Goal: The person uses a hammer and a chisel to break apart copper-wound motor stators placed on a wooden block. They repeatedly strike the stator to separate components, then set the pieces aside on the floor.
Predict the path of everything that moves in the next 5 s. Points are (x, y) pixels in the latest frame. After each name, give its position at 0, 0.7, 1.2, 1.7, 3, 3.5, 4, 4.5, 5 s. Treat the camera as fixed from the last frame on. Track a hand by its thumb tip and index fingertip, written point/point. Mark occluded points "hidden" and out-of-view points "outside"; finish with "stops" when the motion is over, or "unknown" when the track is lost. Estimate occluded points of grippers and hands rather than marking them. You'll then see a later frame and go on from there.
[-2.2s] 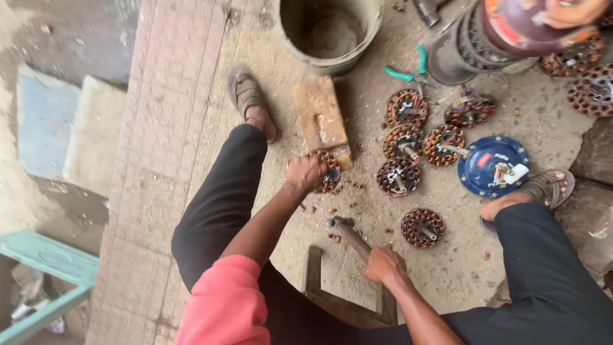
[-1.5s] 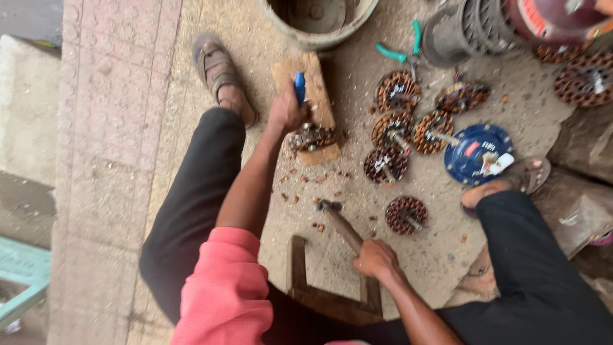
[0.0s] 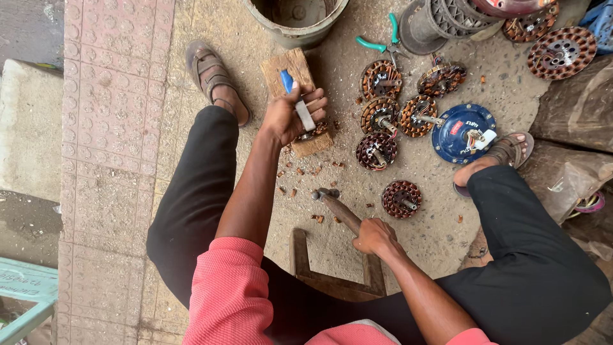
wooden-handled hammer: (343, 213) (344, 214) (345, 214) (346, 215) (377, 173) (346, 199) (322, 152) (336, 144) (358, 130)
blue-handled chisel: (297, 101) (302, 115) (298, 112) (308, 103) (290, 115) (295, 93) (303, 89) (298, 91) (301, 98)
copper-wound stator with shaft: (312, 129) (312, 126) (310, 125) (314, 127) (309, 126) (303, 103) (301, 97) (293, 99) (295, 103)
left hand: (295, 85)/(310, 87) (299, 127)/(296, 127) (305, 126)/(296, 125) (318, 110)/(312, 112) (297, 128)/(291, 116) (287, 99)/(287, 104) (283, 97)/(286, 102) (284, 97)/(285, 99) (275, 101)/(281, 105)
right hand: (362, 243)/(370, 239) (363, 246)/(371, 241) (365, 245)/(372, 243) (364, 244)/(373, 244) (372, 218)/(376, 219) (358, 229)/(367, 220) (361, 162)/(342, 146) (379, 151)/(356, 137) (394, 141)/(375, 121)

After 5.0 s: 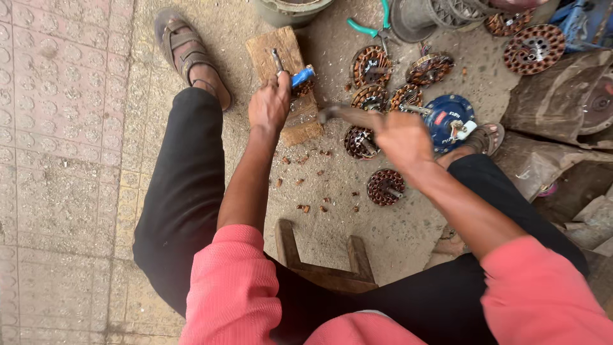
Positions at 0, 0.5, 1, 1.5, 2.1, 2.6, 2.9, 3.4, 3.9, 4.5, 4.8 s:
wooden-handled hammer: (356, 117) (353, 203) (366, 186) (368, 190) (367, 189) (368, 191) (367, 195) (366, 194) (400, 163) (566, 201) (367, 194)
blue-handled chisel: (297, 80) (304, 98) (301, 94) (284, 102) (291, 85) (293, 84) (298, 89) (302, 94) (310, 102) (318, 108) (304, 91)
copper-wound stator with shaft: (300, 85) (308, 109) (314, 111) stops
left hand: (269, 82)/(275, 86) (294, 99)/(290, 96) (305, 97)/(307, 90) (280, 111)/(278, 111) (296, 84)/(301, 80) (303, 91)/(303, 84) (305, 95)/(306, 93) (301, 98)/(307, 95) (309, 112)/(310, 95) (306, 111)/(314, 104) (302, 108)/(307, 98)
right hand: (392, 129)/(375, 109) (376, 235)/(367, 201) (374, 216)/(373, 205) (372, 214)/(375, 216) (371, 215)/(375, 217) (373, 216)/(375, 219) (370, 216)/(373, 221) (364, 213)/(367, 219) (407, 242)/(390, 217) (375, 211)/(378, 201) (376, 240)/(378, 238)

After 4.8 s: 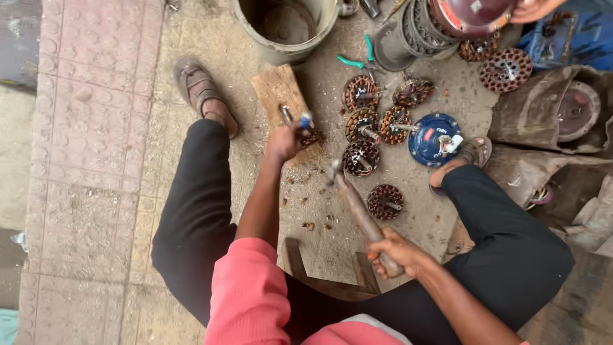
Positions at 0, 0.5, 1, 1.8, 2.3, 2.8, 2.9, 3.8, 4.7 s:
wooden-handled hammer: (360, 213) (358, 214) (392, 179) (358, 203) (361, 200) (362, 200) (361, 191) (491, 170) (343, 172)
blue-handled chisel: (301, 125) (303, 126) (312, 139) (274, 121) (292, 130) (297, 139) (300, 141) (313, 145) (309, 139)
left hand: (299, 139)/(304, 131) (309, 132)/(305, 131) (304, 143)/(311, 132) (284, 124)/(289, 127) (300, 131)/(304, 128) (308, 138)/(310, 134) (306, 138)/(310, 133) (307, 147)/(312, 137) (313, 144)/(304, 138)
right hand: (371, 257)/(374, 255) (362, 249)/(366, 250) (353, 219)/(360, 215) (360, 240)/(362, 239) (359, 229)/(360, 232) (359, 232)/(363, 235) (364, 235)/(367, 234) (362, 228)/(366, 225) (354, 225)/(358, 221)

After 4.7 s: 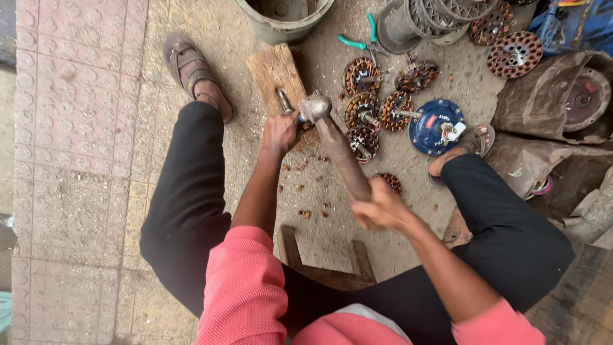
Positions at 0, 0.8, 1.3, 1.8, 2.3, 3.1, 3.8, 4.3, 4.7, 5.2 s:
wooden-handled hammer: (339, 153) (341, 215) (317, 207) (328, 202) (334, 198) (335, 192) (398, 133) (343, 205) (357, 173) (351, 152)
blue-handled chisel: (302, 118) (291, 110) (283, 104) (261, 97) (284, 93) (290, 105) (297, 121) (279, 113) (284, 108) (296, 122)
copper-wound stator with shaft: (303, 127) (303, 127) (283, 118) (299, 123) stops
left hand: (306, 123)/(296, 117) (298, 115)/(290, 109) (275, 110)/(268, 113) (274, 100)/(264, 97) (294, 97)/(286, 100) (294, 108)/(293, 102) (297, 123)/(301, 111) (286, 117)/(285, 118) (291, 112)/(289, 111) (293, 126)/(293, 113)
right hand: (351, 207)/(355, 204) (351, 254)/(353, 247) (328, 243)/(334, 247) (336, 238)/(344, 233) (340, 235)/(344, 238) (340, 231)/(345, 235) (399, 218)/(404, 212) (350, 242)/(354, 239) (359, 221)/(362, 218) (346, 209)/(352, 212)

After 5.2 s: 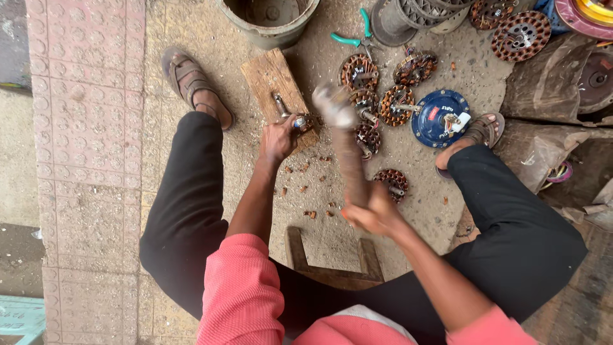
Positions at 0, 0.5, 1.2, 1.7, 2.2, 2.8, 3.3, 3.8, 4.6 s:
wooden-handled hammer: (348, 153) (364, 154) (333, 164) (346, 195) (327, 203) (331, 197) stops
blue-handled chisel: (299, 124) (305, 122) (290, 117) (284, 111) (277, 81) (273, 121) (288, 108) stops
left hand: (296, 128)/(296, 115) (297, 130)/(305, 119) (292, 123)/(291, 119) (286, 114)/(284, 114) (288, 88)/(287, 97) (284, 136)/(274, 134) (295, 108)/(288, 117) (292, 112)/(287, 119) (292, 114)/(285, 121)
right hand: (344, 211)/(351, 213) (350, 213)/(356, 202) (348, 214)/(352, 212) (356, 238)/(360, 237) (345, 243)/(354, 243) (345, 235)/(351, 233) stops

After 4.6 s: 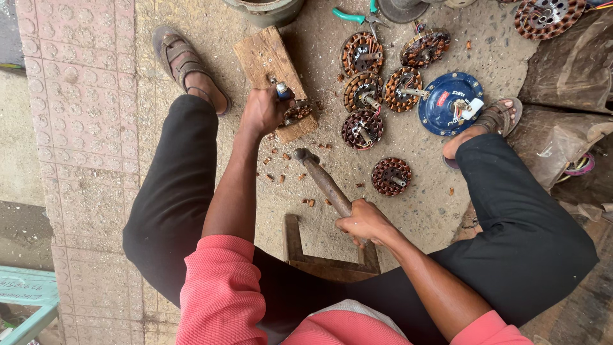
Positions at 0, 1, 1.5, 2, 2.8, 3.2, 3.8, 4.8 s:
wooden-handled hammer: (328, 187) (328, 150) (332, 168) (361, 167) (325, 163) (321, 172) (311, 140) (349, 195)
blue-handled chisel: (284, 94) (296, 104) (303, 113) (265, 91) (290, 111) (296, 112) (287, 94) (261, 73)
left hand: (288, 98)/(281, 106) (292, 115)/(296, 103) (294, 120)/(304, 104) (277, 97)/(282, 92) (289, 116)/(291, 94) (289, 113)/(298, 101) (279, 107)/(282, 96) (258, 65)/(270, 71)
right hand: (343, 227)/(350, 227) (328, 208)/(334, 209) (329, 216)/(332, 209) (370, 239)/(367, 228) (345, 219)/(348, 212) (320, 207)/(326, 200) (325, 201)/(326, 195) (358, 243)/(361, 241)

